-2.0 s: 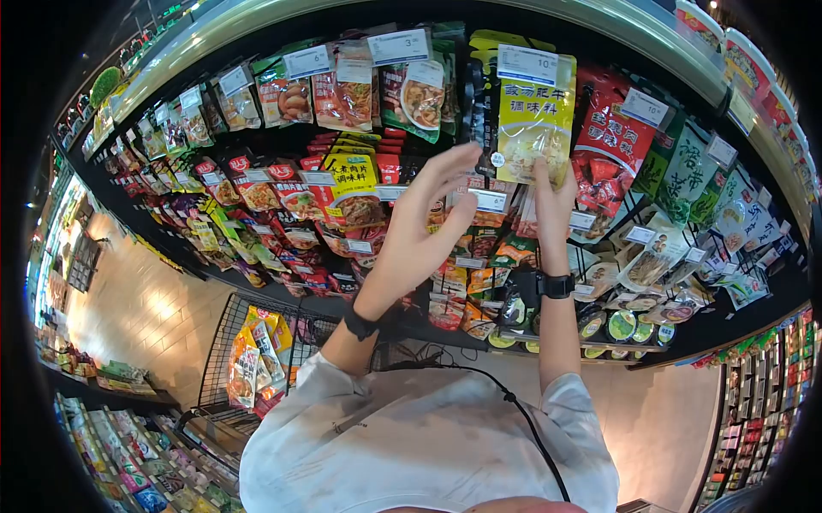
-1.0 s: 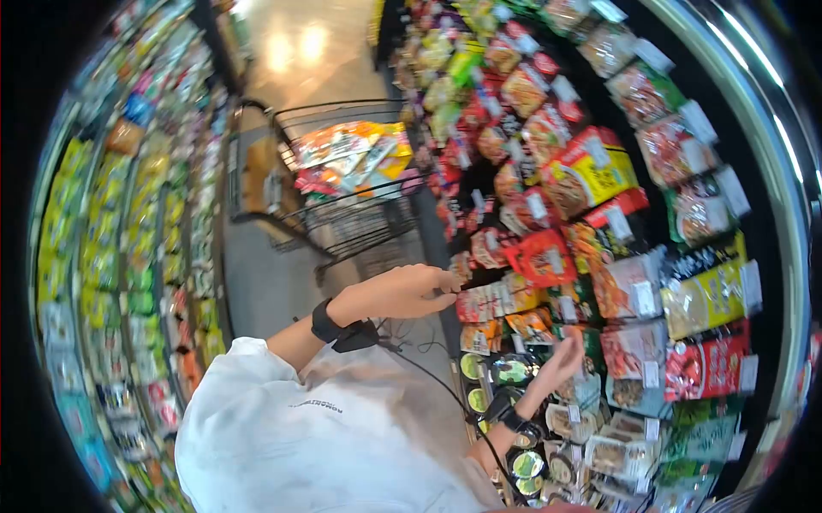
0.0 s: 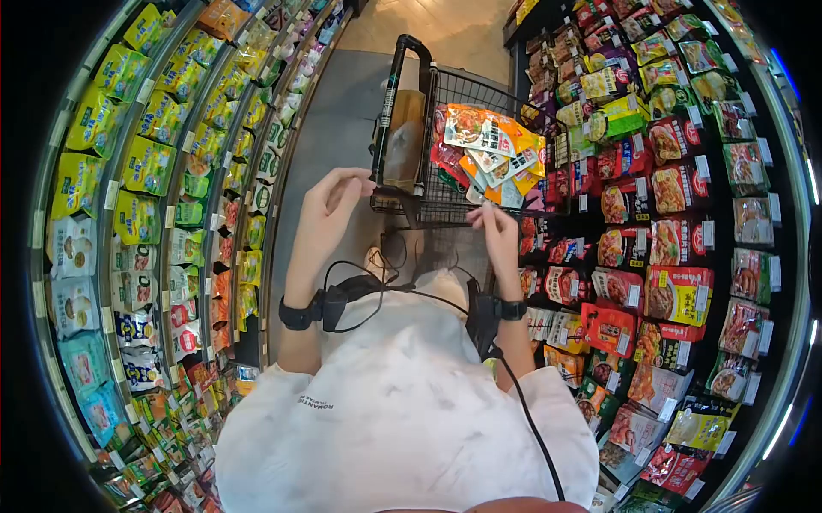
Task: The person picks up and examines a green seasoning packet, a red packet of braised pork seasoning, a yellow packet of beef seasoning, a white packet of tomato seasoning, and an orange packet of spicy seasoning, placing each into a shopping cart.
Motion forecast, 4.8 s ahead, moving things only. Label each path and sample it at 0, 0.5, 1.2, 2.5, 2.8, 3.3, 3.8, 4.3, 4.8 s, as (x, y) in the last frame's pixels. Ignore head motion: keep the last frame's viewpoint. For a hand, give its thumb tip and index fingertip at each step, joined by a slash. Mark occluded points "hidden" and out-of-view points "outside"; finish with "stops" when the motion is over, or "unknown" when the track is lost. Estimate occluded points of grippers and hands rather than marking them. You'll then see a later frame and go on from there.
green seasoning packet: hidden hidden hidden (555, 385) (581, 403) (589, 418) (595, 401) (565, 424) (573, 426)
left hand: (360, 183)/(369, 176) (323, 159)/(330, 155) (306, 161)/(312, 157) (577, 386)/(570, 382) (599, 405)/(605, 390) (582, 416)/(602, 409) (608, 398)/(610, 393) (600, 421)/(600, 421) (629, 470)/(630, 471)
right hand: (486, 205)/(474, 220) (439, 154)/(439, 154) (452, 172)/(457, 168) (570, 421)/(585, 409) (575, 439)/(584, 431) (594, 423)/(605, 421) (592, 416)/(591, 413) (565, 430)/(564, 428) (574, 437)/(576, 433)

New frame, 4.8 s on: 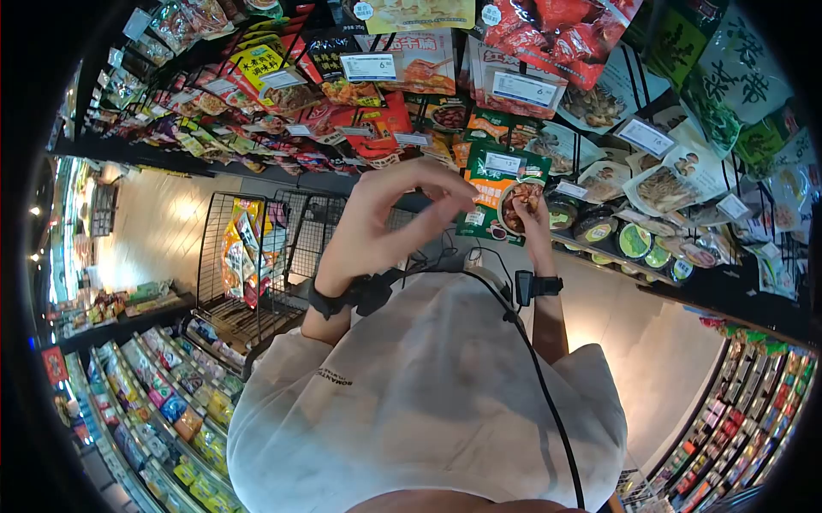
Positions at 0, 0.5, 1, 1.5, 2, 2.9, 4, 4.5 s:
green seasoning packet: (502, 192) (502, 186) (497, 147) (503, 120) stops
white and red braising sauce packet: hidden hidden hidden hidden hidden hidden (220, 297) (182, 316)
left hand: (449, 208)/(466, 193) (620, 406)/(666, 365) (607, 404)/(641, 373) (274, 428)/(275, 416) (190, 410)/(190, 400) (196, 427)/(198, 424) (181, 400)/(186, 398) (178, 376)/(180, 367)
right hand: (516, 199)/(520, 187) (516, 190)/(520, 180) (513, 166)/(514, 161) (519, 167)/(523, 163) (296, 253)/(297, 252) (248, 307)/(248, 304) (216, 300)/(219, 296) (182, 305)/(184, 306)

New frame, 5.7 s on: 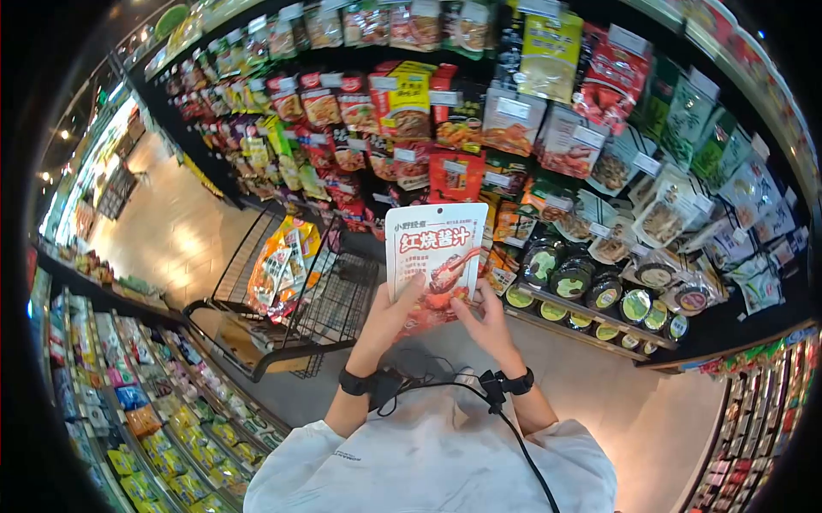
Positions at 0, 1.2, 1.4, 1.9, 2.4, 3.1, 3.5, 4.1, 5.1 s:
white and red braising sauce packet: (434, 265) (572, 201) (577, 194) (578, 174) (574, 168) (567, 146) stops
left hand: (413, 275)/(419, 276) (568, 142)/(573, 133) (578, 143)/(581, 134) (579, 127)/(584, 117) (575, 128)/(581, 121) (483, 162)/(489, 159) (449, 207)/(450, 198) (251, 345)/(246, 344) (211, 389)/(213, 392)
right hand: (454, 301)/(459, 287) (580, 214)/(585, 213) (585, 205)/(589, 203) (589, 184)/(592, 182) (585, 178)/(587, 178) (584, 191)/(593, 189) (554, 238)/(554, 232) (377, 266)/(374, 270) (251, 307)/(256, 305)

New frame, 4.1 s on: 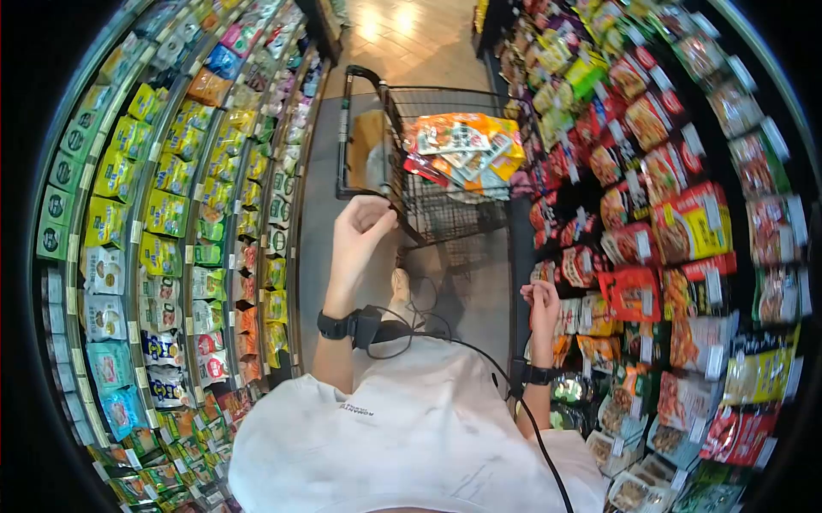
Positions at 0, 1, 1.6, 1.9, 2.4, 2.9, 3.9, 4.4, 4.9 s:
white tomato seasoning packet: hidden hidden hidden hidden (426, 129) (418, 108) (623, 326) (658, 355) (664, 335)
left hand: (394, 216)/(391, 206) (296, 163)/(295, 167) (302, 160)/(301, 163) (301, 185)/(299, 187) (296, 180)/(295, 185) (345, 143)/(349, 145) (621, 320)/(618, 309) (662, 349)/(659, 346) (670, 330)/(668, 328)
right hand: (538, 285)/(533, 282) (405, 132)/(410, 136) (406, 135)/(409, 138) (410, 145)/(410, 138) (418, 135)/(420, 140) (432, 119)/(431, 125) outside unknown

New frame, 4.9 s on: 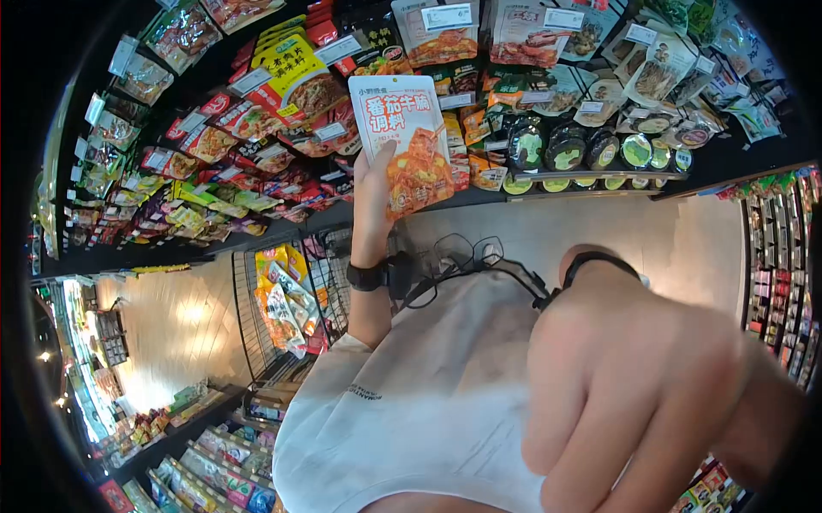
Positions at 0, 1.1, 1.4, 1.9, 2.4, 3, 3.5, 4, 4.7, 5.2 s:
white tomato seasoning packet: (402, 144) (445, 71) (446, 66) (447, 55) (433, 28) stops
left hand: (391, 140)/(395, 130) (437, 67)/(436, 64) (440, 61)/(438, 60) (438, 47)/(439, 48) (413, 87)/(409, 88) (320, 203)/(333, 175) (361, 349)/(358, 331) (338, 491)/(331, 485) (306, 463)/(307, 456) (282, 426)/(295, 431)

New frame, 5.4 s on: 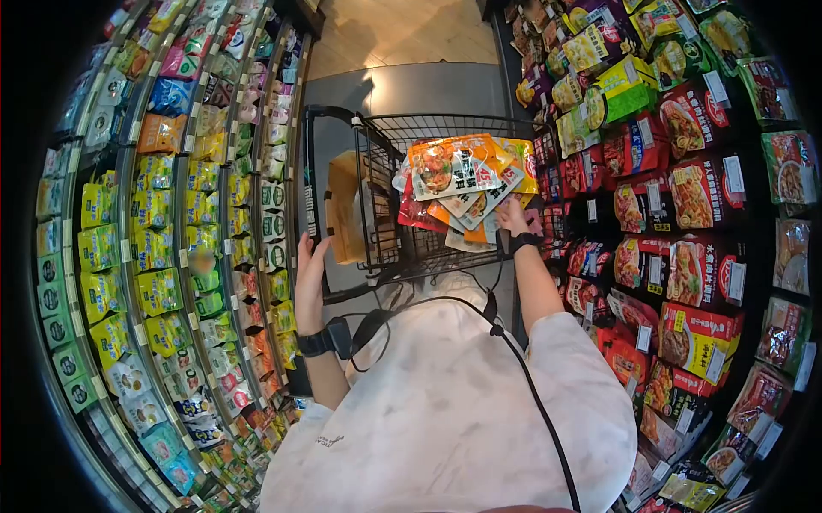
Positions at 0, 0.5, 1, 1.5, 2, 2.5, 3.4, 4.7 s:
orange and white spicy seasoning packet: (488, 195) (487, 192) (514, 249) (466, 359) (454, 477) outside (507, 509) (340, 294)
left hand: (324, 236)/(307, 230) (319, 228)/(302, 220) (339, 244)/(341, 221) (418, 372)/(425, 325) (443, 482)/(475, 463) outside outside/(514, 498) (330, 286)/(345, 262)
right hand: (507, 194)/(500, 197) (491, 191)/(488, 189) (528, 257)/(528, 245) (489, 377)/(493, 356) (468, 504)/(472, 490) outside (483, 502)/(510, 488) (511, 225)/(504, 222)

